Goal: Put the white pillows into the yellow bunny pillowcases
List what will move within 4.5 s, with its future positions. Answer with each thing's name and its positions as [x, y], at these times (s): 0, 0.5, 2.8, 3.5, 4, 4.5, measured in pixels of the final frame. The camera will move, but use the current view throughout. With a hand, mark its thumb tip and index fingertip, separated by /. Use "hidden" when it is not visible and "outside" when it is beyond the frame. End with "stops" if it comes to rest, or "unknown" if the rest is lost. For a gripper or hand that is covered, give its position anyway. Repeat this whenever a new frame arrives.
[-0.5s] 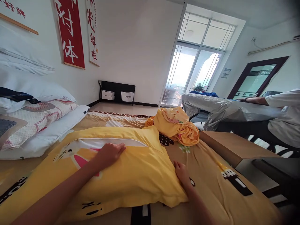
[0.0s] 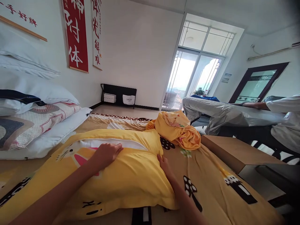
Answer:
yellow bunny pillowcase with white pillow inside: [109, 169] [106, 171] [114, 162] [115, 164] [116, 170] [116, 170]
left hand: [123, 149]/[118, 154] [118, 153]/[108, 156] [114, 139]/[102, 142] unknown

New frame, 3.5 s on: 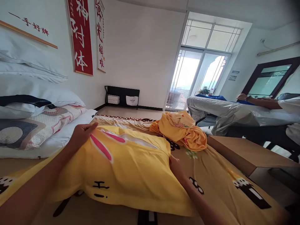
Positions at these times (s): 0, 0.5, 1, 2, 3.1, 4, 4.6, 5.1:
yellow bunny pillowcase with white pillow inside: [121, 164] [122, 169] [122, 169] [121, 174] [121, 171] [129, 163] [130, 164] [127, 177]
right hand: [168, 160]/[166, 161] [172, 157]/[172, 157] [164, 145]/[160, 138] [164, 161]/[157, 155] [144, 154]/[144, 158] [150, 134]/[155, 140] [150, 141]/[154, 149] [155, 157]/[158, 163]

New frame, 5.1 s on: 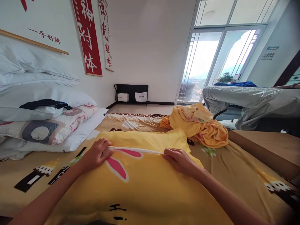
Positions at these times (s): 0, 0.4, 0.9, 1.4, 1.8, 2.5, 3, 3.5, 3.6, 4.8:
yellow bunny pillowcase with white pillow inside: [136, 172] [136, 172] [144, 164] [142, 170] [141, 171] [141, 164] [140, 165] [144, 168] [143, 165] [117, 149]
left hand: [113, 151]/[113, 148] [106, 146]/[102, 154] [109, 123]/[105, 133] [113, 151]/[108, 149] [115, 154]/[108, 152] [103, 121]/[94, 125] [111, 148]/[112, 148] [106, 157]/[107, 156] [103, 148]/[105, 149] [165, 170]/[164, 171]
right hand: [164, 153]/[168, 160] [165, 153]/[167, 160] [173, 143]/[178, 152] [173, 156]/[173, 155] [173, 143]/[175, 148] [181, 131]/[179, 135] [161, 163]/[160, 167] [160, 183]/[166, 187] [156, 178]/[166, 185] [148, 210]/[145, 202]

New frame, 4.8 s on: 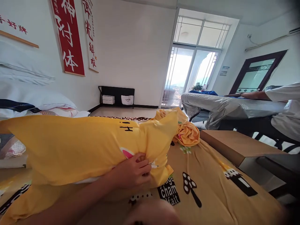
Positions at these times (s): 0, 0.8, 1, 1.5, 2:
yellow bunny pillowcase with white pillow inside: [96, 156] [107, 157] [114, 158] [101, 171] [106, 178]
left hand: [146, 173]/[145, 174] [72, 156]/[76, 143] [72, 147]/[74, 146] [43, 129]/[41, 134] [89, 144]/[88, 148]
right hand: [126, 219]/[125, 211] [164, 151]/[160, 148] [168, 149]/[162, 149] [161, 145]/[162, 147] [160, 153]/[158, 151]

